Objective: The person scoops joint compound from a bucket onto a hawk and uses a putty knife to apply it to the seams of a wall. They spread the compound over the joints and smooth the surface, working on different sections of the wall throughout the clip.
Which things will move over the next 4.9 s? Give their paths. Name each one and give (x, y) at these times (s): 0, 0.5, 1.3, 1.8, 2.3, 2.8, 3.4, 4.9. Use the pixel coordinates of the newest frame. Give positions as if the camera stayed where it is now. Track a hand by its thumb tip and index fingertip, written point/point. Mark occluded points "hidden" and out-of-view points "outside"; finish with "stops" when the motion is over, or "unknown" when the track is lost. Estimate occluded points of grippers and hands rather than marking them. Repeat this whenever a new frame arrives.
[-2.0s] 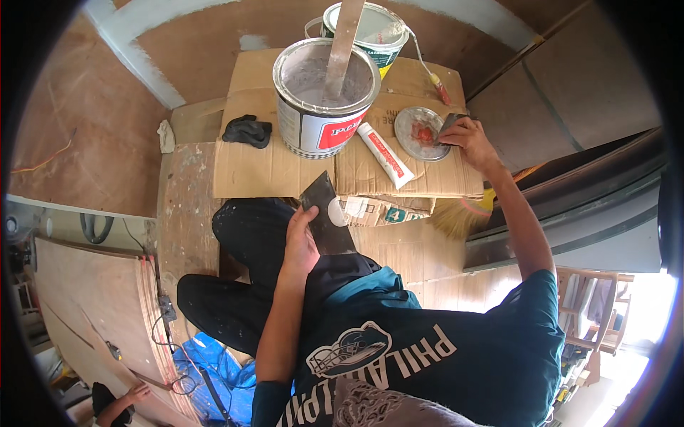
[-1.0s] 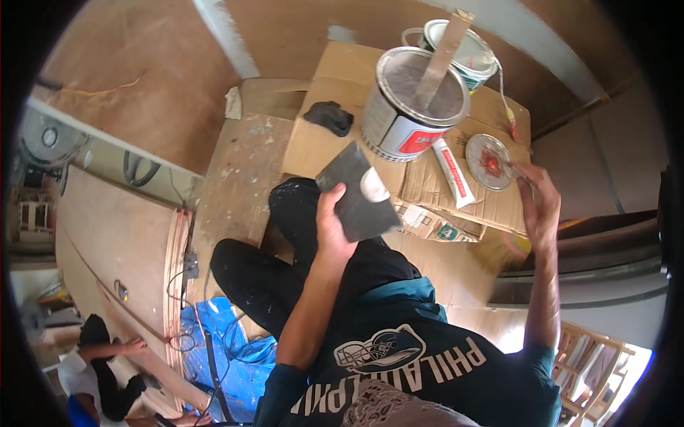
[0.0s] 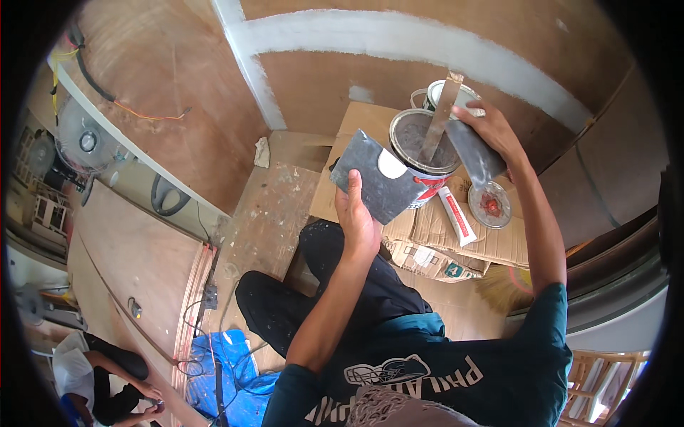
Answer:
dark metal scraper plate used as a hawk: (377, 177) (387, 186) (395, 177) (415, 152) (416, 155) (390, 152) (216, 303) (170, 298)
shiny steel putty scraper blade: (474, 153) (464, 147) (497, 128) (538, 124) (537, 148) (503, 143) hidden (151, 265)
flat wooden stirring stick: (441, 117) (441, 117) (453, 94) (489, 66) (486, 82) (465, 97) (435, 130) (435, 130)
left hand: (352, 172)/(360, 161) (365, 176)/(370, 166) (380, 166)/(391, 161) (399, 143)/(406, 141) (402, 146)/(410, 140) (365, 144)/(380, 134) (198, 310)/(204, 289) (156, 311)/(161, 297)
right hand: (460, 108)/(468, 121) (434, 102)/(444, 92) (471, 74)/(481, 84) (511, 49)/(518, 67) (508, 67)/(515, 86) (476, 87)/(492, 101) (339, 218)/(343, 237) (157, 269)/(141, 266)

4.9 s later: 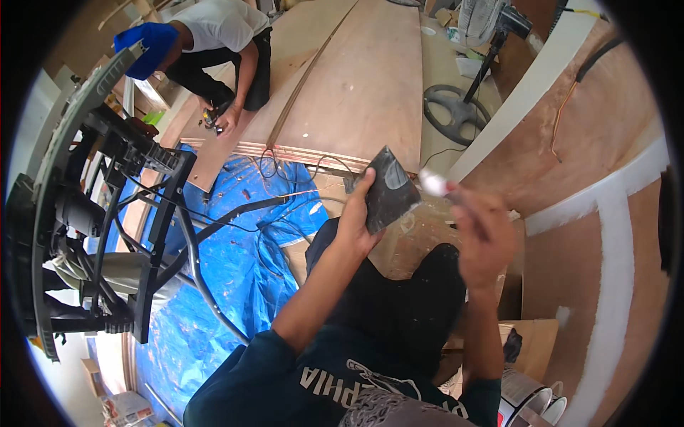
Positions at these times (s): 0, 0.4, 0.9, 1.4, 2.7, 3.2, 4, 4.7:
dark metal scraper plate used as a hawk: (390, 190) (366, 171) (377, 186) (391, 172) (392, 171) (394, 173) (391, 174) (399, 183)
shiny steel putty scraper blade: (460, 203) (447, 166) (411, 187) (423, 183) (440, 185) (443, 179) (415, 181) (417, 184)
left hand: (369, 170)/(385, 172) (365, 154)/(379, 160) (367, 163)/(378, 162) (382, 178)/(377, 157) (377, 177)/(380, 168) (377, 178)/(381, 169) (373, 178)/(382, 171) (383, 187)/(387, 177)
right hand: (454, 209)/(459, 188) (458, 171)/(471, 153) (427, 187)/(439, 162) (429, 188)/(449, 165) (453, 214)/(440, 187) (464, 208)/(452, 179) (449, 202)/(437, 178) (446, 208)/(437, 184)

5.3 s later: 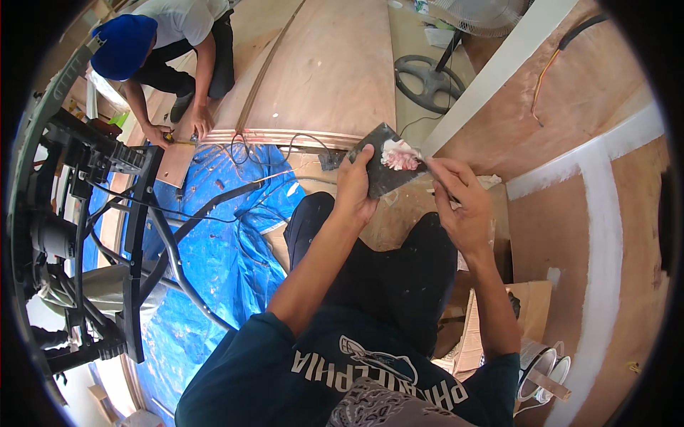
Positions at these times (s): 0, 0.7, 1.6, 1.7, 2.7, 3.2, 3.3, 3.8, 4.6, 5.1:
dark metal scraper plate used as a hawk: (387, 160) (403, 158) (387, 149) (389, 149) (395, 151) (395, 150) (394, 151) (391, 150) (392, 158) (398, 157)
shiny steel putty scraper blade: (438, 179) (433, 169) (422, 175) (423, 179) (444, 158) (444, 157) (423, 159) (419, 155) (425, 150) (433, 156)
left hand: (369, 144)/(375, 142) (400, 166)/(396, 141) (377, 156)/(379, 146) (375, 158)/(378, 148) (382, 161)/(384, 153) (376, 158)/(387, 163) (377, 159)/(389, 163) (372, 156)/(387, 156) (375, 155)/(383, 149) (382, 160)/(385, 149)
right hand: (439, 188)/(430, 162) (443, 171)/(458, 153) (456, 195)/(447, 168) (455, 197)/(446, 169) (461, 187)/(453, 159) (455, 182)/(450, 158) (452, 183)/(446, 159) (450, 177)/(442, 153) (442, 175)/(436, 158) (446, 178)/(440, 154)

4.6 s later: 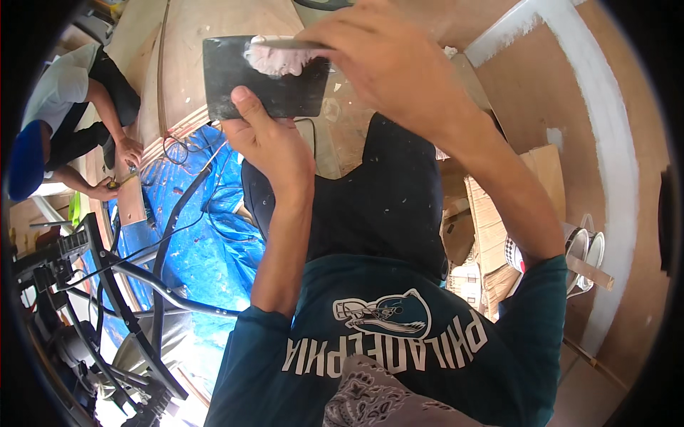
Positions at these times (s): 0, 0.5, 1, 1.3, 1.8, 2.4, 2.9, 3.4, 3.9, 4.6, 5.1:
dark metal scraper plate used as a hawk: (266, 78) (281, 71) (271, 66) (277, 80) (241, 74) (306, 83) (289, 83) (298, 91) (302, 76) (279, 55) (309, 83)
shiny steel putty scraper blade: (294, 45) (312, 46) (306, 40) (316, 42) (368, 22) (364, 19) (364, 50) (379, 53) (364, 69) (354, 62) (357, 48)
left hand: (239, 89)/(253, 74) (260, 87)/(266, 71) (253, 80)/(270, 71) (238, 82)/(254, 70) (214, 91)/(219, 77) (268, 81)/(280, 65) (261, 63)/(274, 54) (278, 58)/(289, 52) (272, 66)/(281, 62) (275, 79)/(279, 59) (274, 76)/(294, 69)
right hand: (336, 62)/(314, 45) (347, 62)/(315, 37) (330, 55)/(297, 35) (338, 55)/(310, 34) (377, 35)/(382, 4) (372, 28)/outside (387, 79)/(350, 64) (399, 89)/(366, 78) (389, 90)/(362, 52) (365, 60)/(377, 25) (391, 79)/(382, 45)

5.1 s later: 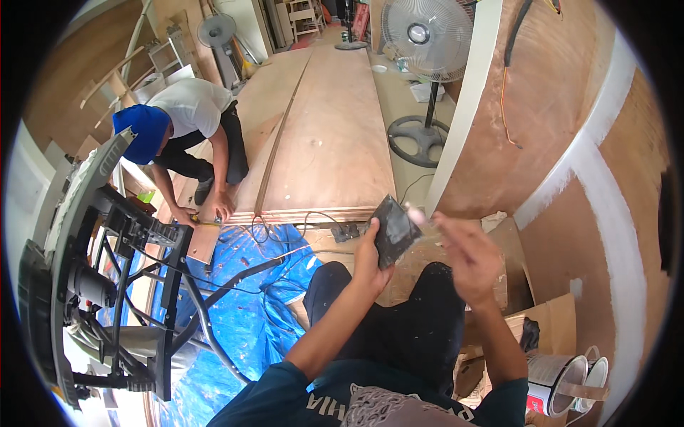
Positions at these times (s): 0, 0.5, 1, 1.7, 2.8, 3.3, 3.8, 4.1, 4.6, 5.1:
dark metal scraper plate used as a hawk: (393, 231) (387, 229) (385, 230) (390, 232) (380, 232) (308, 293) (313, 300) (315, 307) (335, 316) (336, 317)
shiny steel putty scraper blade: (430, 221) (439, 231) (433, 232) (437, 237) (440, 227) (477, 134) (471, 134) (469, 128) (468, 129) (474, 129)
left hand: (374, 218)/(386, 217) (373, 205)/(383, 204) (378, 204)/(388, 205) (368, 214)/(378, 214) (373, 212)/(377, 207) (299, 279)/(303, 274) (301, 287)/(305, 282) (304, 295)/(308, 291) (326, 304)/(328, 299) (326, 307)/(328, 301)
right hand: (443, 242)/(442, 223) (451, 248)/(433, 241) (448, 253)/(427, 246) (435, 250)/(435, 229) (447, 242)/(433, 235) (471, 143)/(476, 142) (466, 144)/(472, 134) (457, 137)/(472, 127) (456, 136)/(471, 127) (476, 145)/(479, 126)

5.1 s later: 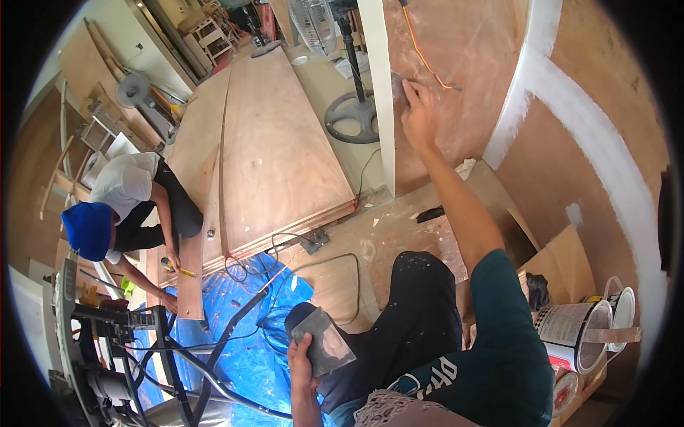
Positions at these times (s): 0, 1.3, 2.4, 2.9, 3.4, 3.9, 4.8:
dark metal scraper plate used as a hawk: (323, 342) (313, 243) (305, 323) (314, 319) (310, 313) (319, 299) (256, 230)
shiny steel putty scraper blade: (401, 91) (381, 225) (402, 154) (400, 154) (423, 167) (420, 189) (360, 174)
left hand: (308, 336)/(311, 327) (297, 222)/(305, 211) (292, 319)/(294, 312) (301, 317)/(303, 310) (297, 310)/(299, 304) (309, 290)/(309, 284) (240, 231)/(224, 218)
right hand: (409, 107)/(404, 85) (399, 244)/(373, 239) (398, 164)/(403, 158) (398, 167)/(403, 155) (424, 176)/(426, 167) (426, 187)/(426, 182) (376, 195)/(350, 195)

